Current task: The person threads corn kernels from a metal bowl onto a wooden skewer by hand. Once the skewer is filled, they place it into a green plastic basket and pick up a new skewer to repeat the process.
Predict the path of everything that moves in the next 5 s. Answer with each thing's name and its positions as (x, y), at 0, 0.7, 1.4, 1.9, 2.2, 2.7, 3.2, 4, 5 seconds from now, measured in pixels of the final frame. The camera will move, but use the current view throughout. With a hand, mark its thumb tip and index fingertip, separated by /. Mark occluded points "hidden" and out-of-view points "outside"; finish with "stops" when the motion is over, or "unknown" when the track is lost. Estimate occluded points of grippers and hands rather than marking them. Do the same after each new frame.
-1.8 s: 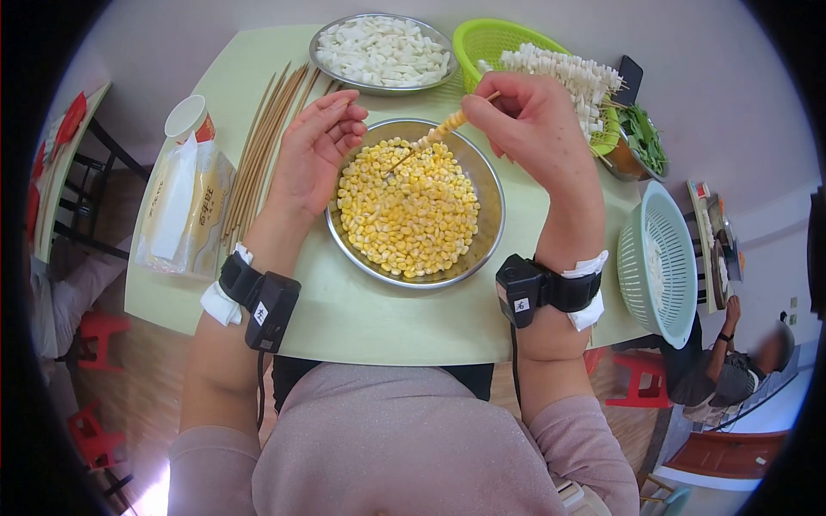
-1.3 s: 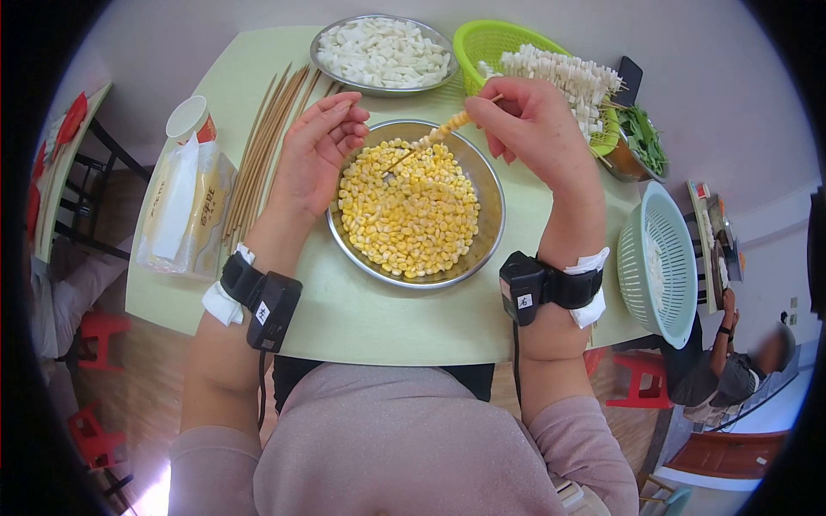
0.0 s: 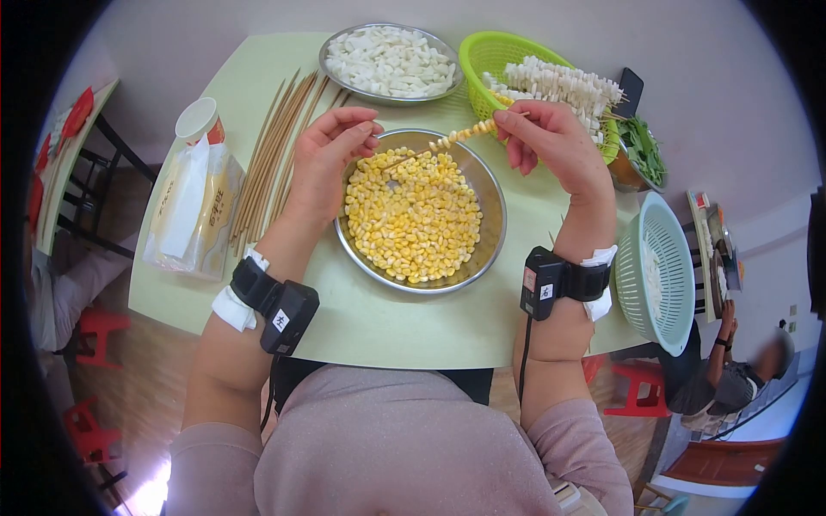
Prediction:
wooden skewer with corn kernels: (457, 138) (434, 172) (459, 231) (473, 232) (473, 242) (474, 241) (474, 238) (479, 239) (558, 253)
left hand: (365, 126)/(371, 114) (370, 129)/(376, 117) (407, 146)/(416, 142) (413, 157)/(424, 144) (408, 158)/(425, 147) (454, 219)/(465, 205) (457, 224)/(465, 210) (464, 227)/(461, 182) (409, 152)/(421, 154)
right hand: (501, 114)/(505, 138) (492, 173)/(493, 190) (509, 281)/(489, 289) (513, 286)/(491, 288) (507, 298)/(485, 294) (507, 302)/(486, 306) (506, 301)/(486, 306) (521, 291)/(504, 297) (602, 262)/(598, 262)

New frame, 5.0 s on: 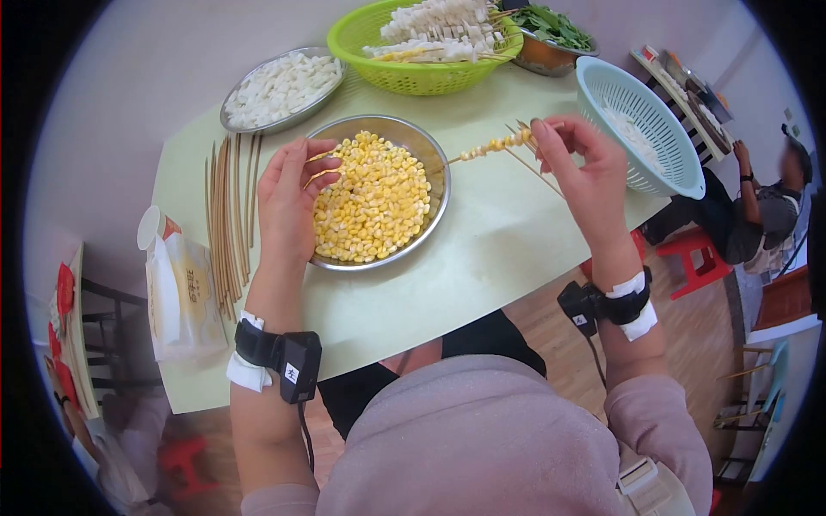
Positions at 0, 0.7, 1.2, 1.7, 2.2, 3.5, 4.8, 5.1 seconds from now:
wooden skewer with corn kernels: (490, 147) (455, 115) (449, 117) (459, 115) (427, 119) (309, 127) (425, 98) (408, 108)
left hand: (301, 145)/(317, 141) (314, 145)/(336, 146) (320, 148)/(341, 149) (325, 147)/(339, 149) (324, 153)/(322, 134) (264, 145)/(269, 131) (282, 144)/(291, 135) (286, 144)/(295, 135)
right hand: (540, 129)/(540, 133) (485, 87)/(498, 92) (476, 90)/(490, 93) (522, 83)/(518, 98) (516, 109)/(505, 119) (404, 100)/(393, 121) (467, 62)/(472, 70) (435, 78)/(443, 83)

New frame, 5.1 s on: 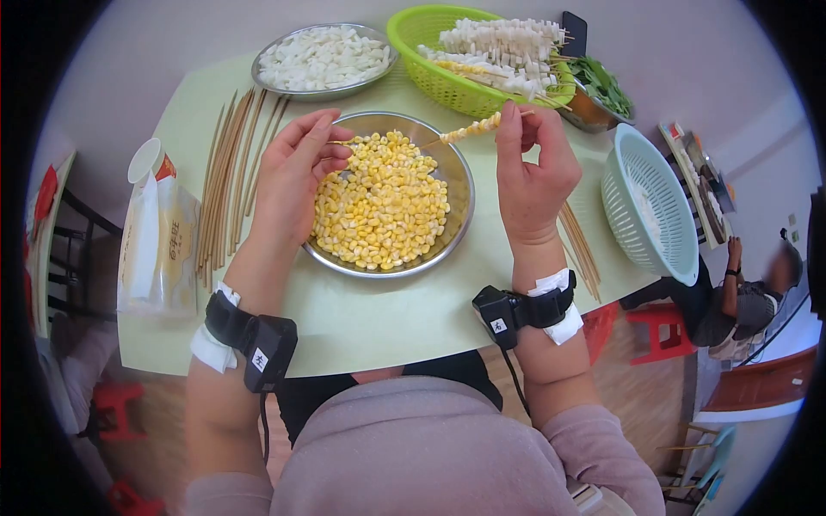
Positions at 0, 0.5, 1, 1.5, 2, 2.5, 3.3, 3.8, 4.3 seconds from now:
wooden skewer with corn kernels: (470, 130) (464, 131) (466, 124) (456, 119) (423, 101) (411, 104) (386, 121) (458, 109) (449, 127)
left hand: (325, 121)/(335, 114) (330, 125)/(340, 115) (331, 127)/(341, 117) (347, 134)/(348, 121) (306, 117)/(310, 100) (302, 113)/(311, 98) (348, 134)/(354, 113) (322, 126)/(329, 111) (335, 129)/(340, 117)
right hand: (507, 111)/(512, 118) (494, 114)/(505, 117) (510, 108)/(505, 116) (534, 105)/(524, 114) (520, 104)/(512, 112) (502, 106)/(490, 125) (489, 107)/(474, 131) (517, 109)/(514, 121) (498, 118)/(503, 129)

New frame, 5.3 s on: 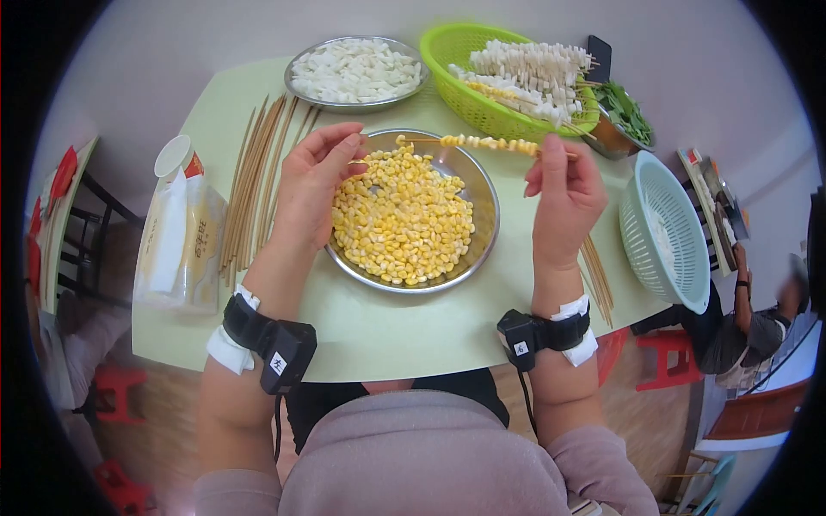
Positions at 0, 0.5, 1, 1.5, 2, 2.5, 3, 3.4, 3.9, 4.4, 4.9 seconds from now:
wooden skewer with corn kernels: (483, 143) (465, 141) (471, 134) (474, 135) (473, 138) (450, 142) (420, 139) (423, 143) (430, 144) (503, 140) (477, 152)
left hand: (356, 138)/(359, 128) (358, 137)/(365, 128) (335, 127)/(347, 118) (333, 130)/(350, 118) (327, 125)/(347, 115) (304, 119)/(329, 109) (332, 128)/(348, 110) (349, 132)/(358, 116) (357, 139)/(367, 124) (355, 136)/(360, 122) (368, 145)/(373, 133)
right hand: (547, 143)/(540, 151) (559, 137)/(545, 152) (579, 142)/(562, 154) (578, 146)/(561, 158) (571, 150)/(556, 158) (537, 155)/(520, 177) (502, 158)/(486, 168) (505, 157)/(488, 176) (508, 153)/(492, 171) (549, 144)/(547, 156) (519, 151)/(521, 159)

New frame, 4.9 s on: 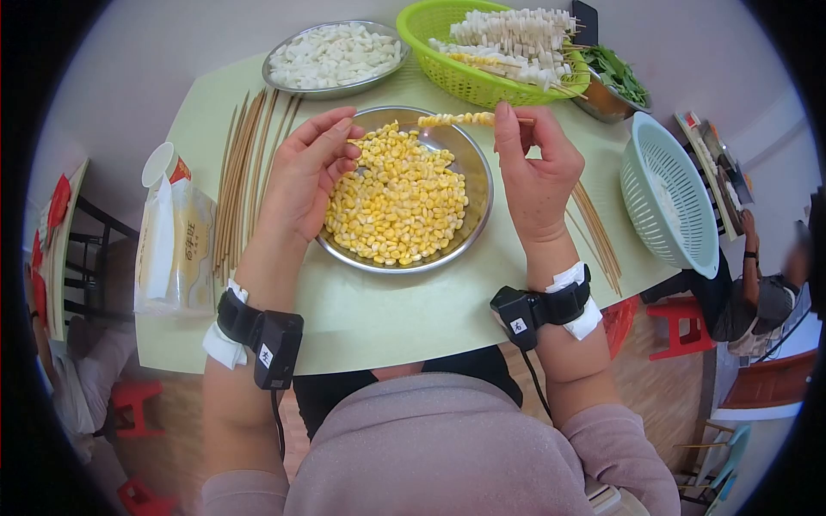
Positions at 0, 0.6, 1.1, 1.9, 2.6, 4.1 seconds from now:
wooden skewer with corn kernels: (458, 119) (450, 121) (456, 106) (441, 106) (416, 106) (492, 112)
left hand: (345, 125)/(350, 112) (348, 127)/(354, 115) (328, 119)/(332, 110) (327, 117)/(325, 107) (312, 113)/(310, 103) (354, 136)/(355, 123)
right hand: (502, 113)/(506, 122) (489, 115)/(494, 124) (531, 101)/(520, 113) (532, 99)/(520, 127) (497, 106)/(481, 130) (549, 100)/(545, 110)

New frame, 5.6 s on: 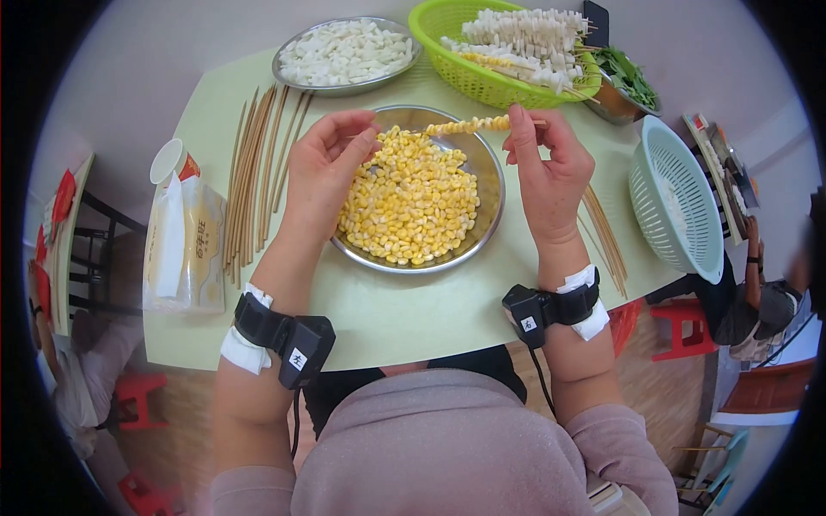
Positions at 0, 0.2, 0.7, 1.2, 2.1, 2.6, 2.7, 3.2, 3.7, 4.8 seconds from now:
wooden skewer with corn kernels: (470, 126) (468, 126) (473, 124) (465, 128) (464, 83) (455, 93) (454, 94) (458, 93) (446, 107) (413, 138)
right hand: (515, 116)/(515, 126) (511, 116)/(515, 125) (518, 115)/(518, 124) (506, 117)/(510, 126) (544, 71)/(530, 89) (535, 83)/(523, 94) (538, 86)/(526, 97) (543, 88)/(532, 96) (516, 106)/(515, 113) (455, 155)/(474, 159)

